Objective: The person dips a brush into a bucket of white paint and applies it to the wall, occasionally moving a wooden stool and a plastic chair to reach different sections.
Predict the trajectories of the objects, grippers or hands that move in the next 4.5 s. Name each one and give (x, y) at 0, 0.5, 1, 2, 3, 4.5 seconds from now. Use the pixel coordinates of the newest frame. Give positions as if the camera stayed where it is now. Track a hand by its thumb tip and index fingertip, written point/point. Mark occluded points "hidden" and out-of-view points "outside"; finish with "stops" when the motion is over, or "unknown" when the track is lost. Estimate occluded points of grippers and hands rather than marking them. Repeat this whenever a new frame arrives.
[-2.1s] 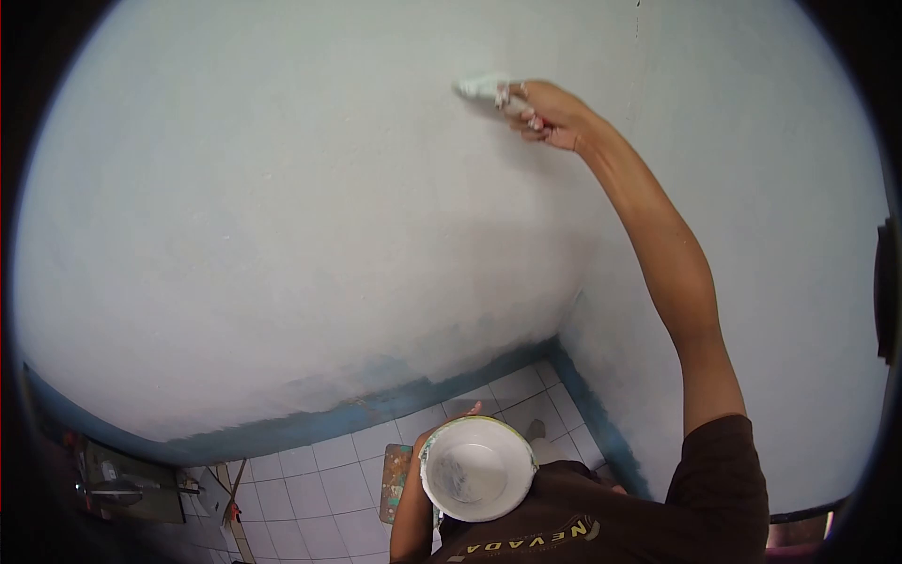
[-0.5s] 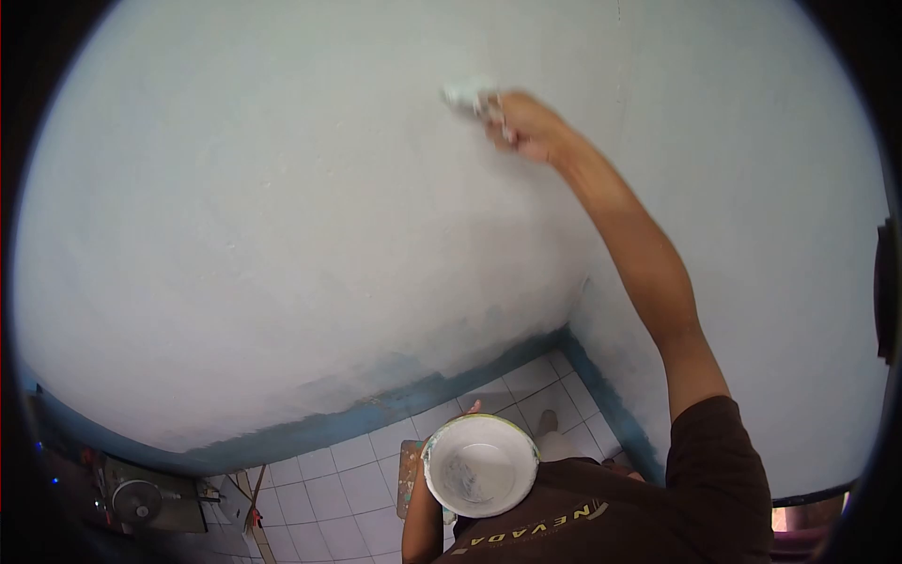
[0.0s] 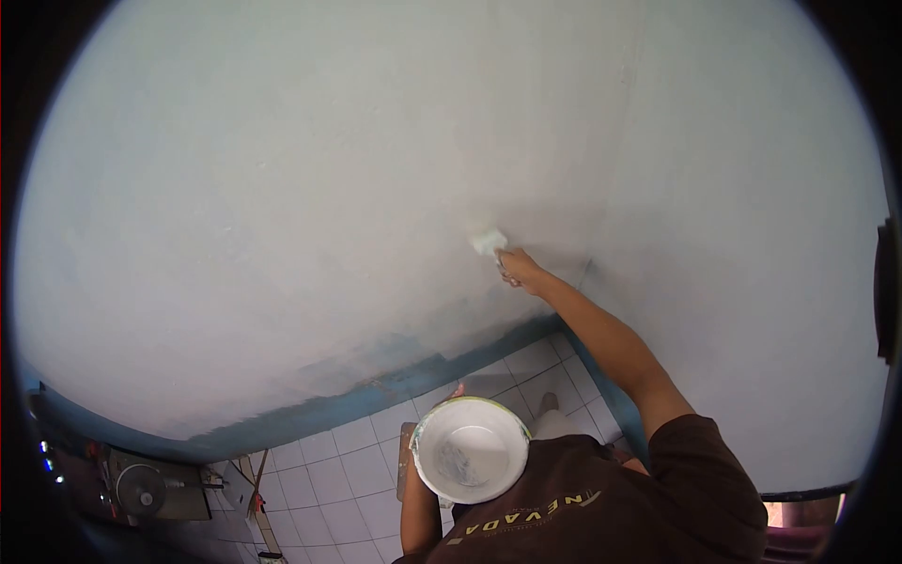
paint brush: (493, 247) (488, 33) (497, 172) (482, 88) (485, 217) (469, 376)
right hand: (493, 240)/(494, 258) (495, 41)/(496, 73) (501, 175)/(502, 188) (487, 111)/(487, 140) (486, 223)/(489, 247) (502, 378)/(502, 377)

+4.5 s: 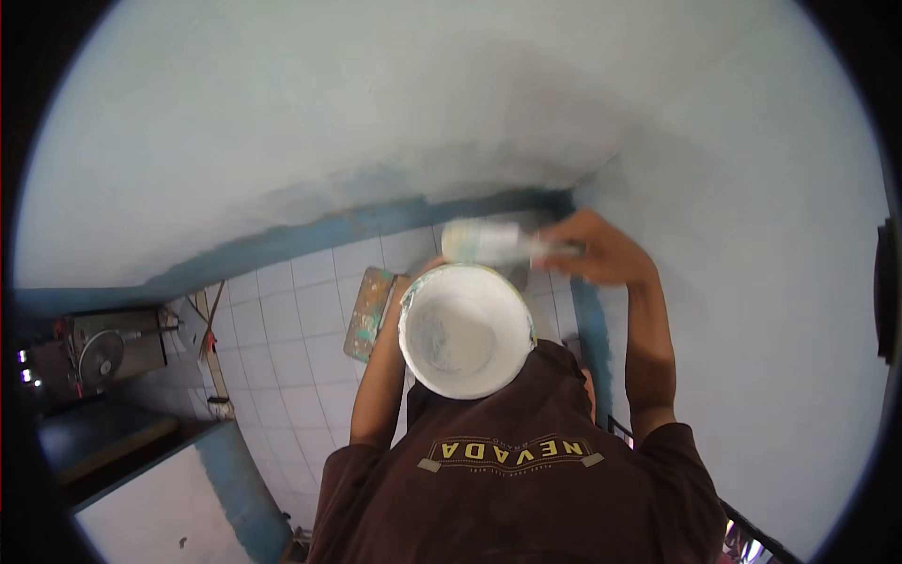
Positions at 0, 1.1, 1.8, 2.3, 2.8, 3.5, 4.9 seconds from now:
paint brush: (500, 244) (464, 409) (391, 349) (382, 336) (394, 340) (488, 336) (520, 335)
white paint bucket: (467, 331) (461, 409) (383, 351) (377, 333) (386, 338) (483, 332) (524, 333)
paint-spattered wooden stool: (378, 316) (378, 316) (378, 316) (374, 313) (396, 302) (501, 302) (573, 313)
left hand: (459, 240)/(476, 275) (442, 333)/(457, 348) (361, 328)/(366, 321) (338, 303)/(348, 305) (360, 304)/(355, 298) (463, 295)/(450, 283) (497, 302)/(502, 295)
right hand: (540, 258)/(534, 255) (504, 375)/(509, 366) (408, 332)/(419, 334) (411, 330)/(416, 339) (428, 330)/(442, 333) (521, 345)/(532, 348) (551, 335)/(562, 326)

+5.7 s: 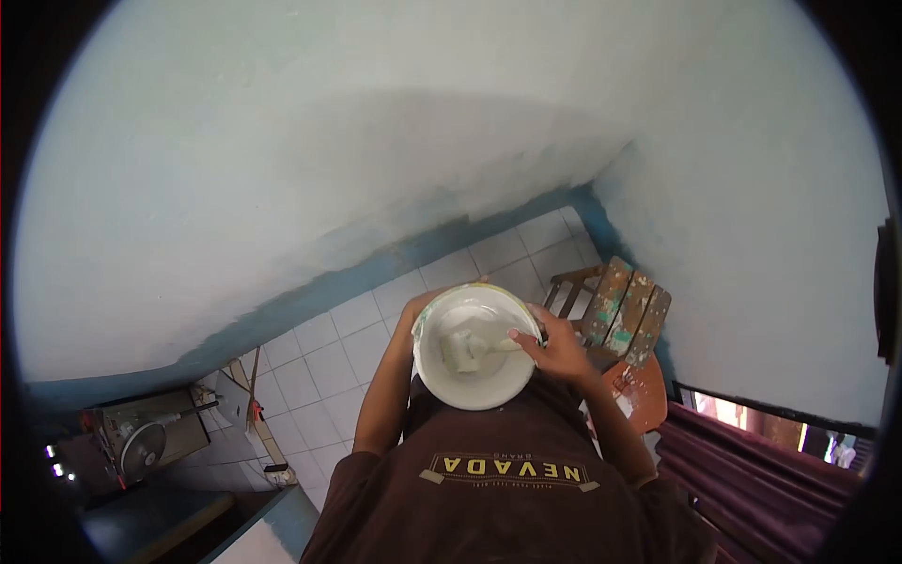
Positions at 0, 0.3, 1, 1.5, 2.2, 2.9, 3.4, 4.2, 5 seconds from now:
paint brush: (479, 347) (484, 322) (575, 240) (581, 239) (572, 239) (593, 187) (579, 111) (568, 114) (573, 104)
white paint bucket: (476, 347) (490, 330) (564, 265) (576, 257) (568, 250) (521, 261) (503, 276) (521, 272) (526, 273)
left hand: (477, 283)/(487, 293) (499, 269)/(506, 292) (587, 213)/(585, 229) (602, 205)/(595, 224) (575, 173)/(578, 190) (528, 220)/(538, 231) (480, 238)/(497, 240) (508, 224)/(512, 221) (519, 217)/(523, 226)
right hand: (521, 330)/(523, 307) (519, 316)/(520, 281) (600, 253)/(588, 241) (603, 247)/(595, 242) (588, 247)/(588, 243) (609, 198)/(598, 207) (588, 119)/(585, 138) (576, 124)/(574, 144) (581, 118)/(582, 145)

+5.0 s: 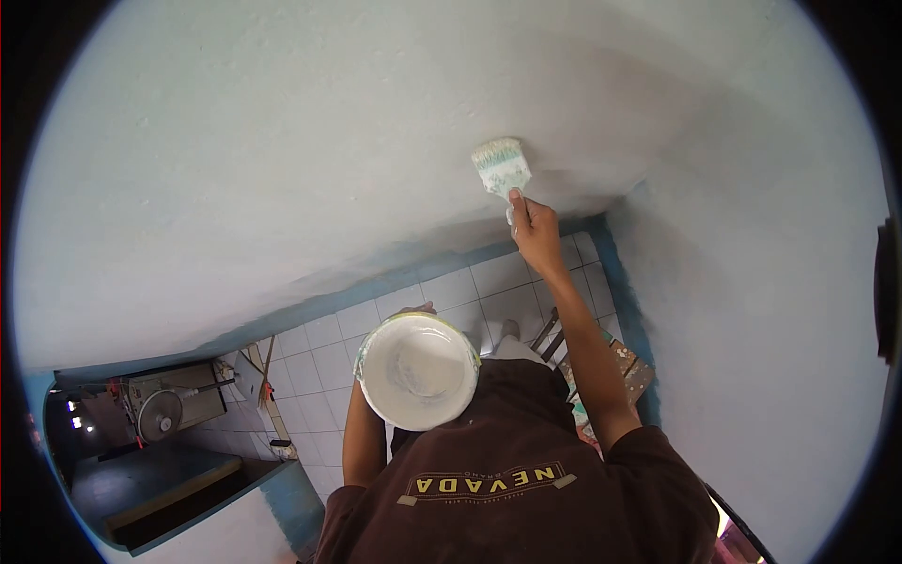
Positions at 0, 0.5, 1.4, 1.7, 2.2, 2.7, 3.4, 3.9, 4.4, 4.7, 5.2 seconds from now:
paint brush: (506, 173) (513, 209) (514, 182) (514, 139) (528, 174) (517, 200) (510, 156) (485, 21) (512, 203) (492, 22) (496, 213)
left hand: (423, 312)/(429, 320) (411, 304)/(419, 311) (408, 304)/(424, 295) (419, 309)/(434, 298) (401, 315)/(423, 306) (404, 314)/(427, 310) unknown
right hand: (512, 194)/(514, 226) (512, 212)/(511, 237) (520, 191)/(523, 227) (522, 171)/(518, 210) (534, 173)/(537, 205) (521, 203)/(519, 229) (514, 169)/(509, 196) (510, 53)/(521, 118) (518, 196)/(522, 223) (505, 65)/(519, 130) (496, 206)/(498, 233)

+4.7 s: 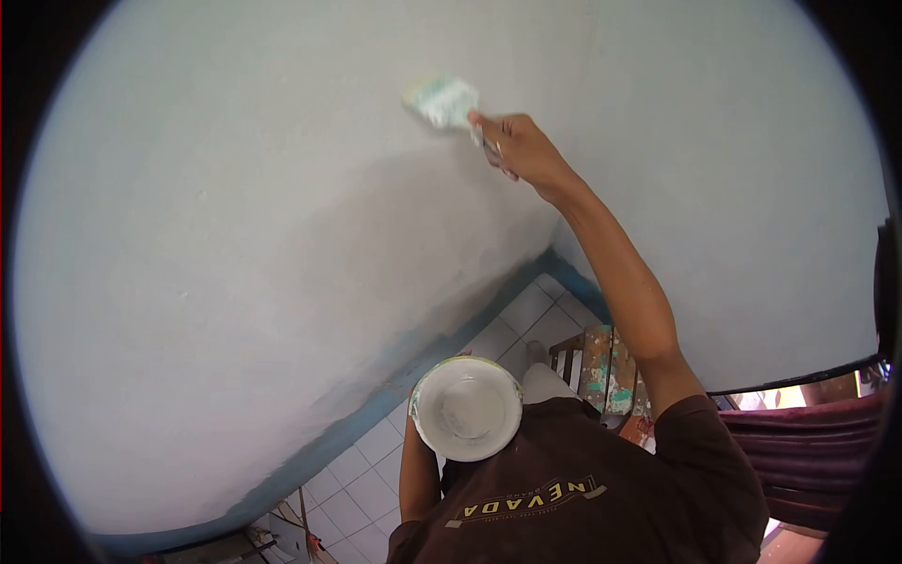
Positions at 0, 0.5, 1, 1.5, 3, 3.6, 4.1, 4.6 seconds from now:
paint brush: (454, 110) (478, 253) (419, 209) (402, 142) (384, 164) (425, 221) (456, 243) (400, 75)
right hand: (468, 129)/(484, 163) (476, 247)/(484, 267) (428, 224)/(443, 245) (417, 161)/(436, 199) (406, 194)/(425, 234) (433, 225)/(445, 247) (463, 245)/(470, 266) (414, 107)/(426, 139)

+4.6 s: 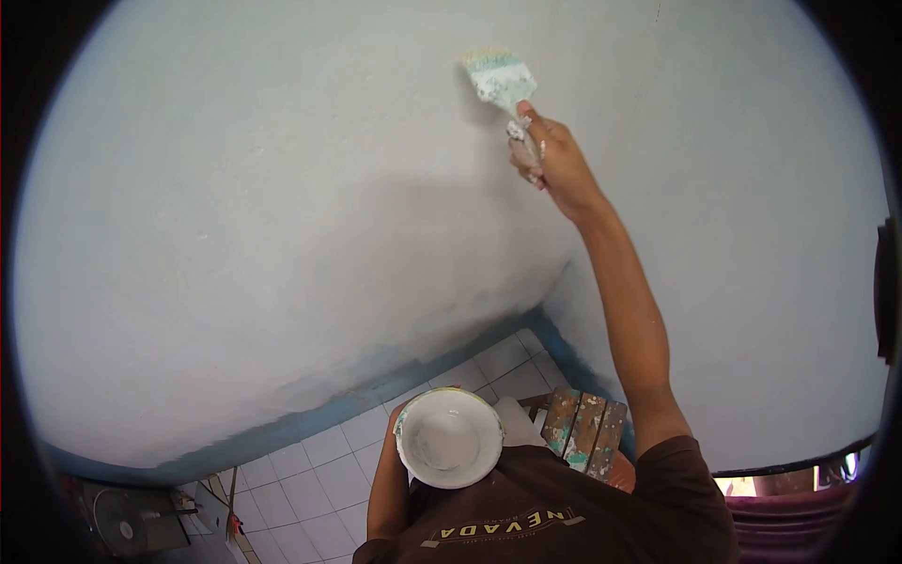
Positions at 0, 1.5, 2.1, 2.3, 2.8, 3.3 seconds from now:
paint brush: (507, 89) (520, 110) (502, 240) (529, 118) (496, 242) (541, 75)
right hand: (511, 126)/(509, 163) (533, 115)/(528, 146) (503, 236)/(506, 254) (538, 133)/(536, 158) (512, 262)/(506, 235) (546, 126)/(547, 105)

